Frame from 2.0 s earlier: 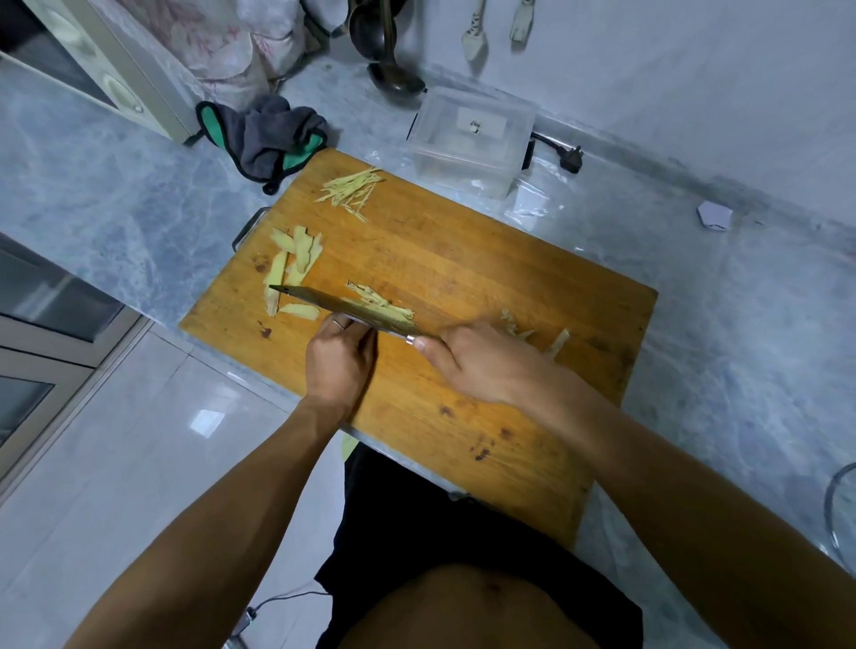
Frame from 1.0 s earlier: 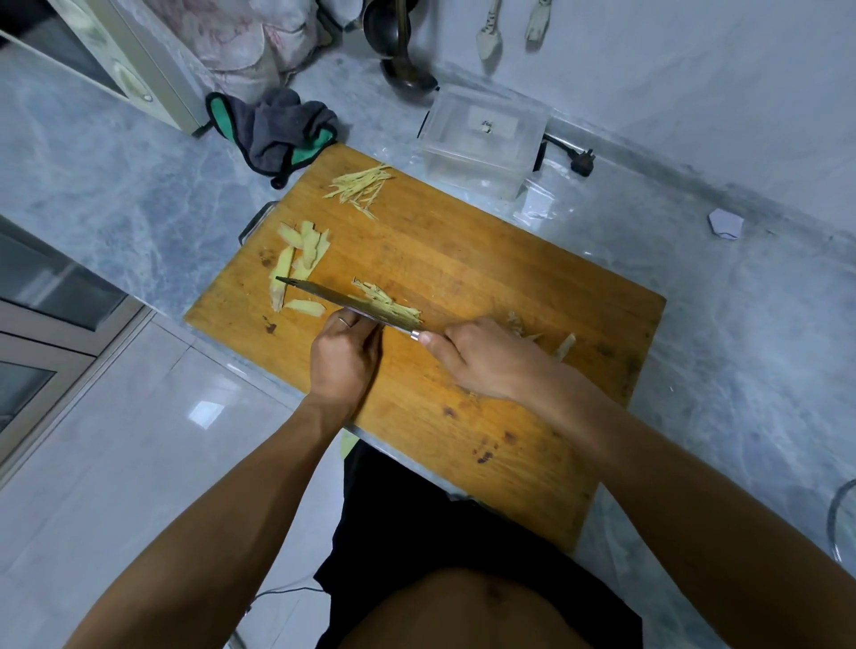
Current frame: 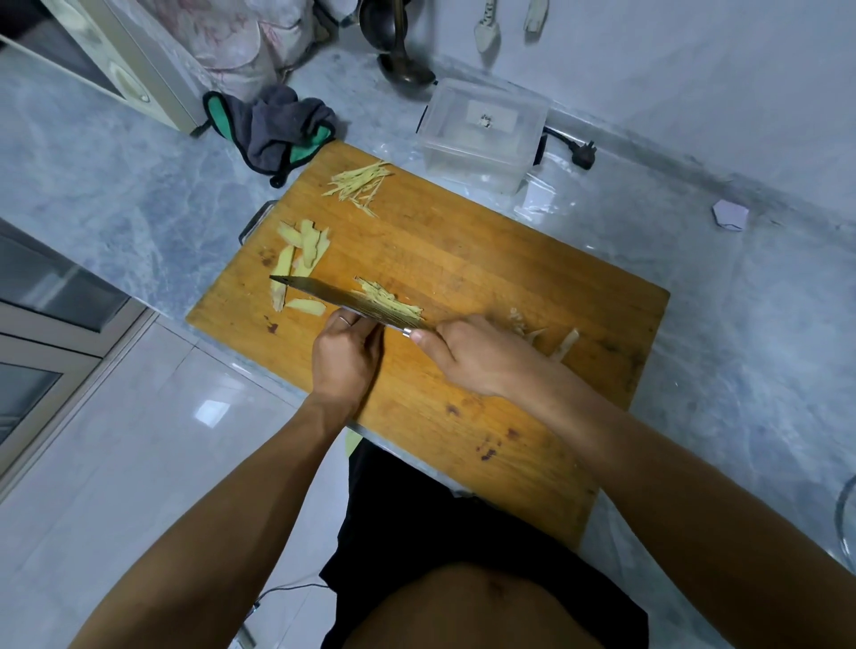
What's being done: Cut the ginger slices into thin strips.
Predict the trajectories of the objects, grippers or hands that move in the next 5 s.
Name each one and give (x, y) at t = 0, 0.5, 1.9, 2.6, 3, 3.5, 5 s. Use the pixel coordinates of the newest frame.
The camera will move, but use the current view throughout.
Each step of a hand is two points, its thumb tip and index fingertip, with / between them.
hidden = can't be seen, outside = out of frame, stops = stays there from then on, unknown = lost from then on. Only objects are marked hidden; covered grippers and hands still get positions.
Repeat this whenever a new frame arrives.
kitchen cleaver: (357, 304) (374, 310) (431, 264) (448, 259) (390, 288) (373, 310) (371, 311)
left hand: (369, 333)/(378, 321) (373, 329)/(379, 315) (373, 301)/(388, 289) (379, 272)/(390, 256) (377, 335)/(381, 320) (379, 343)/(389, 311) (383, 342)/(392, 317)
right hand: (413, 329)/(452, 364) (431, 326)/(477, 364) (474, 279)/(486, 335) (498, 282)/(504, 339) (448, 308)/(491, 351) (429, 330)/(472, 366) (422, 330)/(460, 368)

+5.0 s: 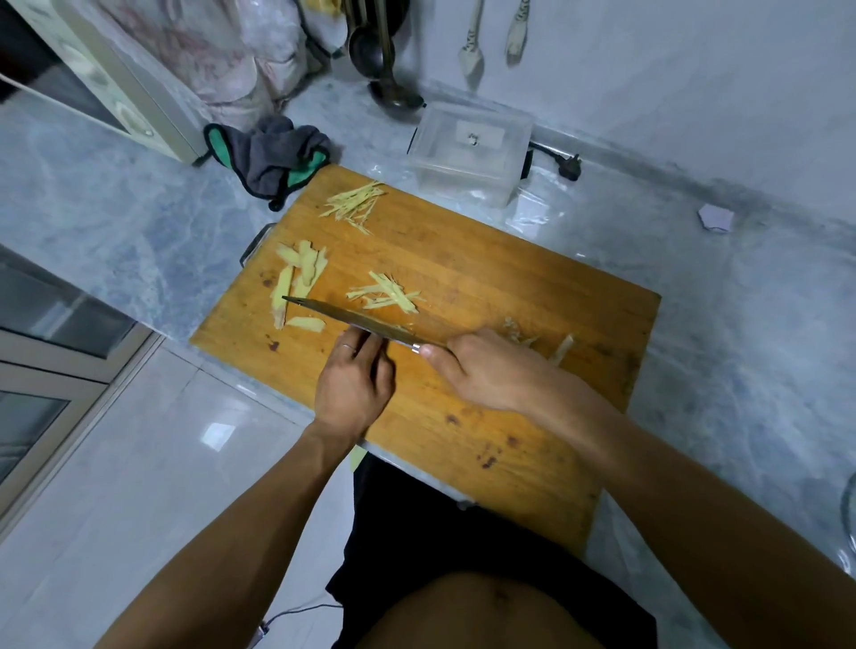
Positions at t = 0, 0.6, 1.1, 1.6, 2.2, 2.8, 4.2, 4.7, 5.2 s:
kitchen cleaver: (368, 325) (361, 321) (359, 322) (371, 323) (359, 320) (370, 324) (378, 309) (368, 320) (368, 320)
right hand: (418, 342)/(456, 377) (412, 338)/(453, 375) (409, 339)/(448, 376) (421, 338)/(465, 376) (409, 341)/(448, 378) (422, 340)/(464, 375) (431, 324)/(471, 364) (422, 334)/(467, 370) (423, 333)/(466, 371)

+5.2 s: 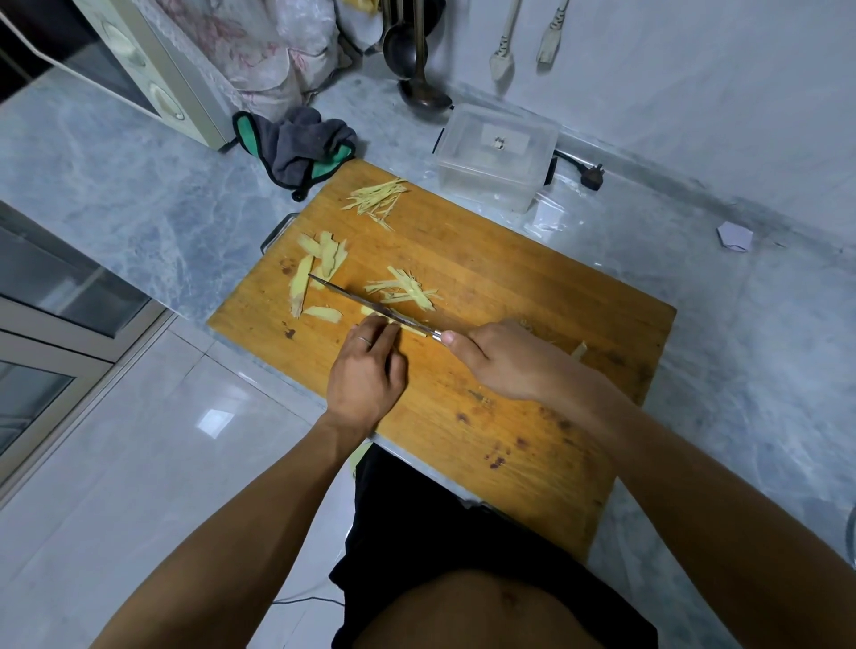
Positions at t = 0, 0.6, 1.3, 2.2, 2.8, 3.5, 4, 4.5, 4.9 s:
kitchen cleaver: (389, 312) (367, 306) (389, 310) (379, 311) (396, 305) (390, 320) stops
right hand: (442, 329)/(483, 369) (419, 329)/(456, 370) (438, 328)/(480, 368) (427, 336)/(465, 379) (439, 327)/(478, 369) (438, 338)/(481, 377) (435, 339)/(473, 381) stops

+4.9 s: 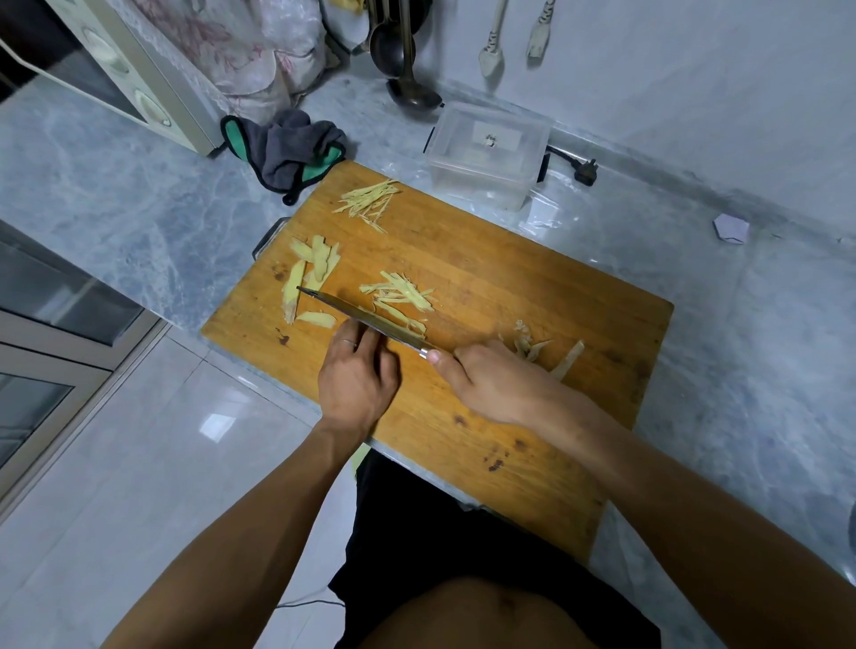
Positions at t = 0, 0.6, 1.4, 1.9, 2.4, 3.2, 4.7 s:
left hand: (382, 351)/(383, 327) (380, 349)/(383, 326) (379, 350)/(380, 338) (376, 352)/(379, 342) (380, 349)/(378, 337) (370, 337)/(365, 318) (380, 346)/(367, 323)
right hand: (428, 346)/(467, 389) (419, 343)/(457, 382) (419, 352)/(456, 392) (416, 352)/(456, 395) (410, 352)/(447, 390) (433, 340)/(476, 388) (425, 348)/(466, 399)

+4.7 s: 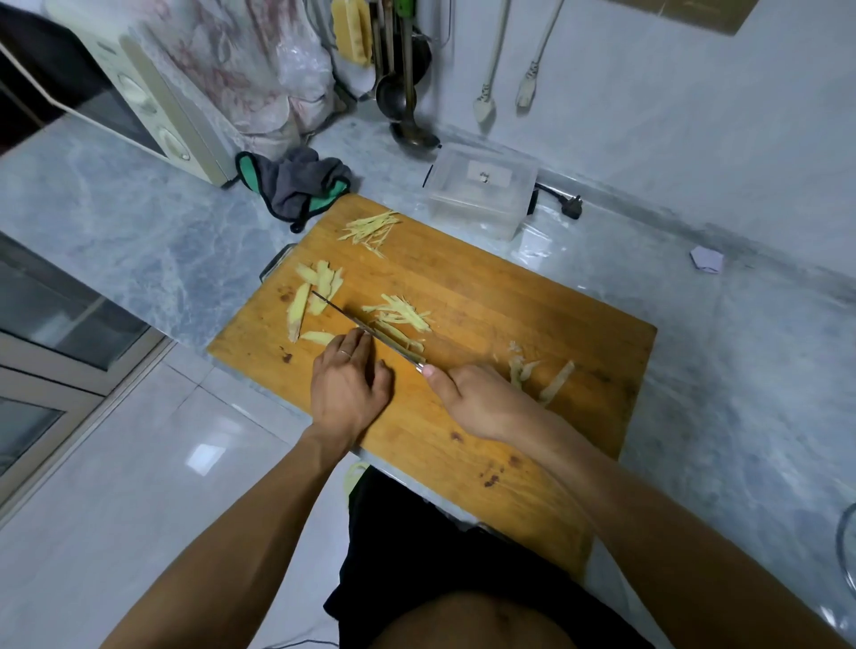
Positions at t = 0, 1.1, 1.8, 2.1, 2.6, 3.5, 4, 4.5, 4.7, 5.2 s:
kitchen cleaver: (381, 337) (401, 321) (410, 369) (422, 372) (471, 304) (446, 290) (440, 289) (427, 286) (424, 284) (435, 261)
bunch of ginger slices and strips: (396, 322) (397, 313) (413, 318) (407, 307) (402, 321) (397, 322) (392, 322) (410, 328) (417, 326) (371, 214)
left hand: (380, 364)/(368, 343) (364, 355)/(369, 343) (412, 331)/(412, 331) (397, 299)/(394, 316) (381, 314)/(383, 319) (402, 329)/(394, 305) (370, 340)/(393, 286) (393, 337)/(409, 317) (396, 320)/(412, 314) (339, 222)/(354, 217)
right hand: (424, 363)/(463, 411) (444, 345)/(470, 398) (459, 418)/(502, 397) (466, 409)/(506, 391) (502, 345)/(525, 393) (471, 326)/(478, 377) (465, 325)/(473, 380) (446, 320)/(457, 377) (442, 320)/(455, 373) (454, 298)/(457, 352)

